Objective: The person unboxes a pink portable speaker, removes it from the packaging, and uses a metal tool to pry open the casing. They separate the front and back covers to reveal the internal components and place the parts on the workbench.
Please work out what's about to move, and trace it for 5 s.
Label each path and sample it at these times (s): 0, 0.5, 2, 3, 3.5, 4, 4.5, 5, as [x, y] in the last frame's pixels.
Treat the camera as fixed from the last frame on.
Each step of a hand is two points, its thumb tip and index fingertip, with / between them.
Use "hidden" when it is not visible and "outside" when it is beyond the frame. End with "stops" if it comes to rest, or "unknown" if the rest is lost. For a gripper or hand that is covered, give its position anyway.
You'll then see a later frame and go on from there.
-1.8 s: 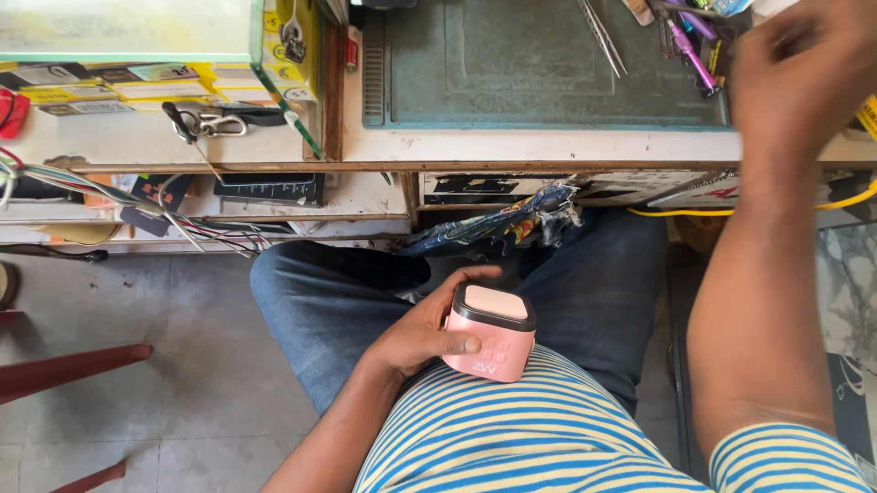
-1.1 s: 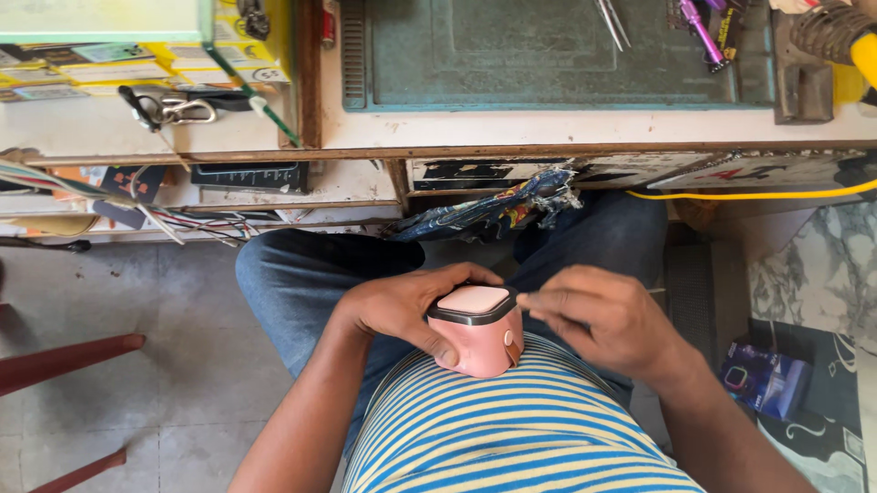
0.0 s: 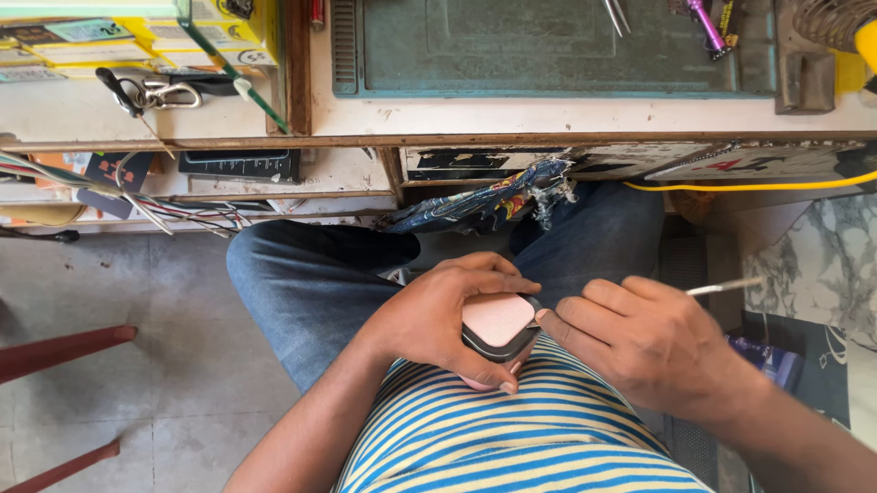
pink portable speaker: [499, 337] [497, 341] [485, 333] [492, 286] [497, 295] [499, 294] [498, 295] [502, 278]
thin metal pry tool: [651, 300] [639, 313] [607, 317] hidden hidden hidden hidden hidden
pink square speaker grille cover: [497, 318] [497, 313] [486, 296] hidden hidden hidden hidden hidden
left hand: [503, 391]/[533, 286] [505, 380]/[530, 291] [495, 360]/[522, 290] [451, 232]/[508, 247] [458, 233]/[515, 259] [461, 233]/[518, 261] [462, 232]/[515, 259] [441, 231]/[504, 232]
right hand: [576, 343]/[546, 310] [563, 336]/[541, 310] [532, 325]/[528, 302] [511, 312]/[530, 251] [505, 304]/[515, 249] [506, 304]/[514, 253] [496, 330]/[515, 246] [500, 335]/[529, 224]

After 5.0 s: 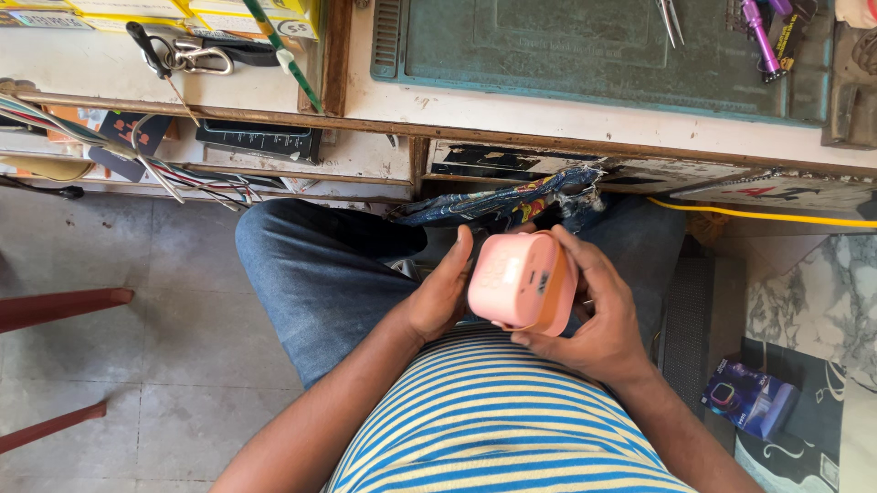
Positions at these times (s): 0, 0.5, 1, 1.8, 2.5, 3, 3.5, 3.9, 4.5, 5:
pink portable speaker: [522, 282] [529, 279] [528, 282] [524, 286] [519, 288] [520, 286] [515, 282] [475, 252] [470, 252] [476, 256]
thin metal pry tool: hidden hidden hidden hidden hidden hidden hidden [573, 275] [552, 262] [650, 298]
left hand: [464, 228]/[526, 234] [497, 277]/[514, 210] [500, 277]/[521, 214] [514, 292]/[523, 226] [499, 276]/[520, 234] [499, 266]/[519, 233] [490, 280]/[515, 234] [425, 245]/[466, 215] [416, 243]/[464, 221] [424, 244]/[470, 220]
right hand: [516, 340]/[557, 230] [524, 342]/[567, 225] [522, 344]/[567, 230] [522, 343]/[560, 232] [518, 340]/[551, 233] [519, 343]/[553, 232] [518, 348]/[557, 230] [535, 282]/[549, 228] [550, 275]/[557, 241] [650, 261]/[651, 230]

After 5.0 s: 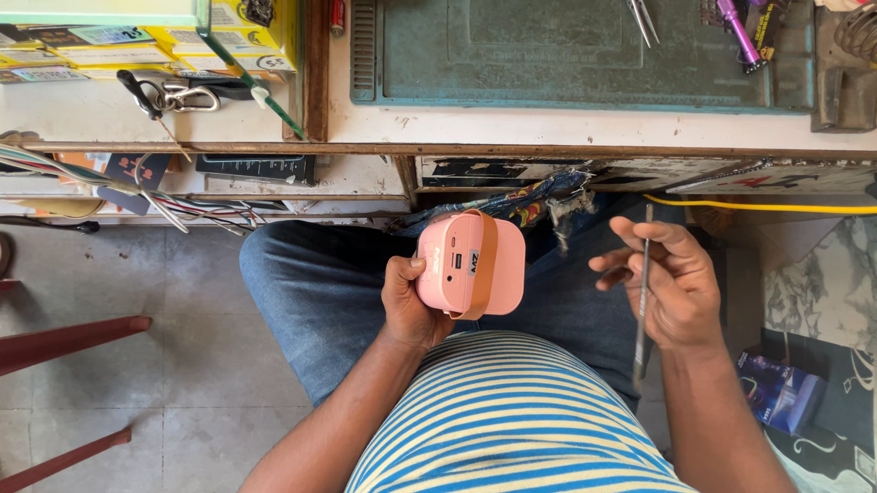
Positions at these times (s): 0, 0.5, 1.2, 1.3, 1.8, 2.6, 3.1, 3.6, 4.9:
pink portable speaker: [470, 264] [476, 279] [495, 293] [494, 296] [494, 299] [492, 300] [492, 302] [568, 269] hidden
thin metal pry tool: [643, 297] [643, 314] [589, 333] [586, 334] [580, 335] [576, 337] [573, 336] [681, 333] [599, 323]
left hand: [418, 256]/[463, 230] [423, 264]/[476, 227] [444, 280]/[494, 238] [442, 279]/[498, 241] [442, 273]/[501, 243] [442, 268]/[500, 244] [446, 267]/[513, 238] [540, 356]/[513, 211] [467, 204]/[395, 72]
right hand: [641, 260]/[639, 229] [615, 283]/[574, 266] [516, 372]/[542, 253] [514, 379]/[538, 254] [512, 390]/[535, 259] [505, 395]/[530, 260] [502, 391]/[528, 258] [650, 276]/[577, 224] [534, 287]/[505, 255]

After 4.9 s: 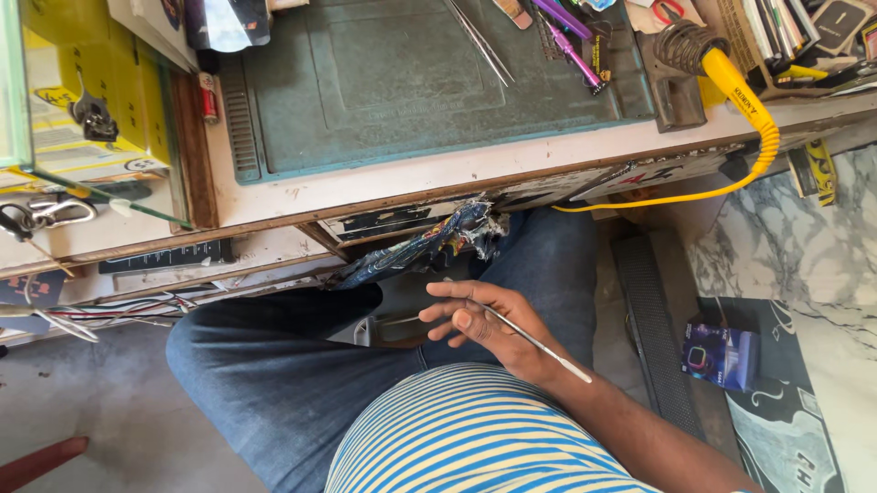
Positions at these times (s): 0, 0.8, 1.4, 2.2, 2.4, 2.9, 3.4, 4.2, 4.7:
pink portable speaker: hidden [445, 308] [448, 311] [415, 313] [413, 323] [386, 187] [404, 110] [392, 82] [398, 81]
thin metal pry tool: [529, 337] [532, 335] [537, 333] [510, 307] [542, 330] [520, 266] [539, 205] [484, 151] [484, 152]
left hand: [360, 261]/[254, 159] [386, 295]/[429, 271] [406, 297]/[428, 263] [387, 322]/[406, 254] [363, 333]/[417, 258] [433, 241]/[328, 114] [443, 158]/[358, 9] [433, 133]/[353, 12] [435, 127]/[359, 14]
right hand: [460, 317]/[435, 289] [464, 348]/[468, 251] [466, 349]/[483, 260] [520, 306]/[524, 221] [538, 282]/[544, 206] [516, 273]/[499, 231] [498, 187]/[484, 148] [461, 142]/[459, 122] [462, 138]/[461, 120]

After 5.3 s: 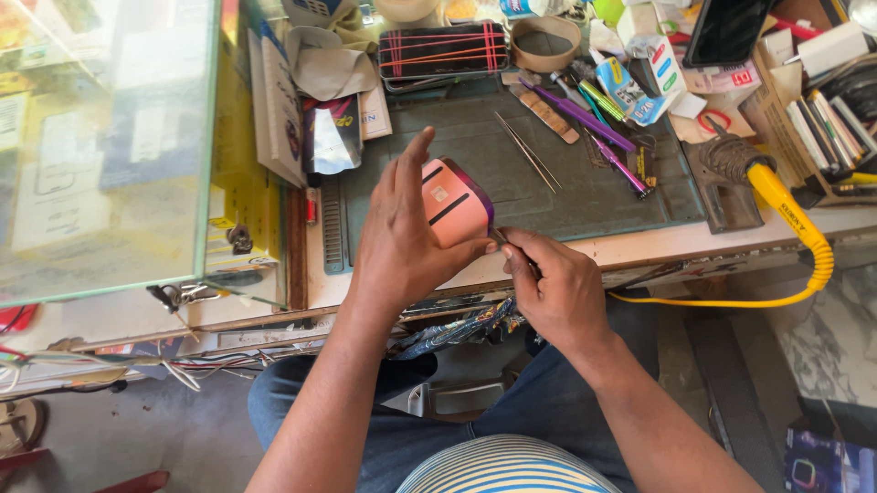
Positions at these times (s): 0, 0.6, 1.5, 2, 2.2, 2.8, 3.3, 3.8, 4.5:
pink portable speaker: [454, 204] [458, 234] [494, 285] [523, 294] [541, 306] [513, 323] [521, 324] [518, 323] [478, 209]
thin metal pry tool: [528, 262] [576, 258] [560, 306] [544, 376] [539, 390] [595, 305] [593, 324] [586, 296] [577, 256]
pink square speaker grille cover: hidden hidden hidden hidden hidden hidden [508, 296] [509, 302] [478, 196]
left hand: [489, 244]/[421, 133] [469, 288]/[406, 189] [487, 349]/[448, 248] [540, 391]/[448, 239] [537, 388]/[477, 256] [504, 382]/[486, 290] [542, 410]/[454, 267] [542, 408]/[452, 257] [487, 261]/[449, 169]
right hand: [507, 249]/[506, 234] [527, 261]/[537, 219] [509, 334]/[526, 260] [570, 322]/[544, 279] [597, 340]/[549, 280] [573, 355]/[556, 263] [569, 372]/[573, 274] [565, 373]/[566, 285] [561, 253]/[547, 232]

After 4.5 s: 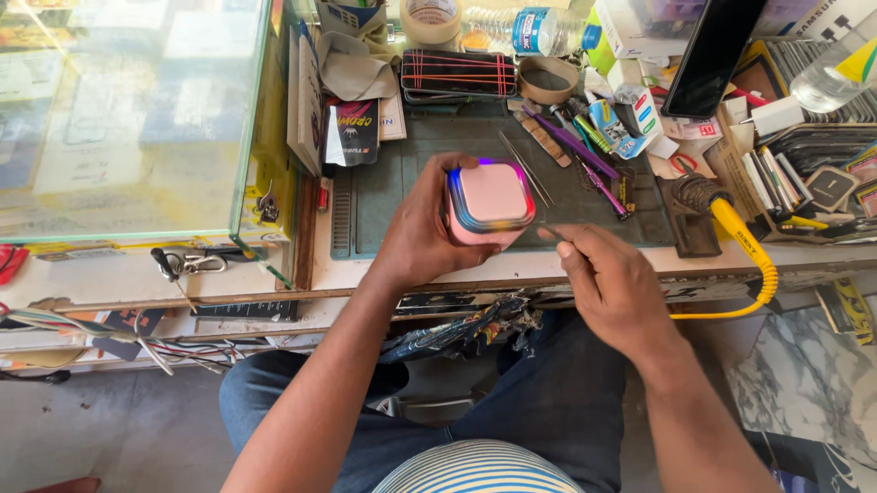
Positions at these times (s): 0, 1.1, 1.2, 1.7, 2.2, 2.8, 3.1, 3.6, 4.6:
pink portable speaker: [489, 205] [485, 209] [486, 211] [483, 208] [484, 209] [480, 217] [479, 224] stops
thin metal pry tool: [575, 251] [549, 207] [532, 206] [612, 208] [588, 243] [561, 243] [575, 240] [578, 230] [595, 230]
pink square speaker grille cover: [492, 192] [486, 200] [485, 201] [484, 201] [483, 200] [482, 199] [480, 188] [474, 181] [447, 163]
left hand: [495, 250]/[469, 166] [507, 253]/[472, 159] [507, 253]/[472, 159] [505, 237]/[468, 160] [500, 231]/[469, 159] [489, 218]/[472, 169] [482, 194]/[473, 170] [442, 170]/[439, 164] [452, 128]/[450, 109]
right hand: [562, 246]/[550, 228] [566, 218]/[543, 204] [562, 218]/[556, 215] [549, 227]/[534, 207] [545, 238]/[524, 208] [534, 224]/[532, 206] [552, 225]/[551, 210] [562, 218]/[559, 204] [552, 223]/[551, 206]

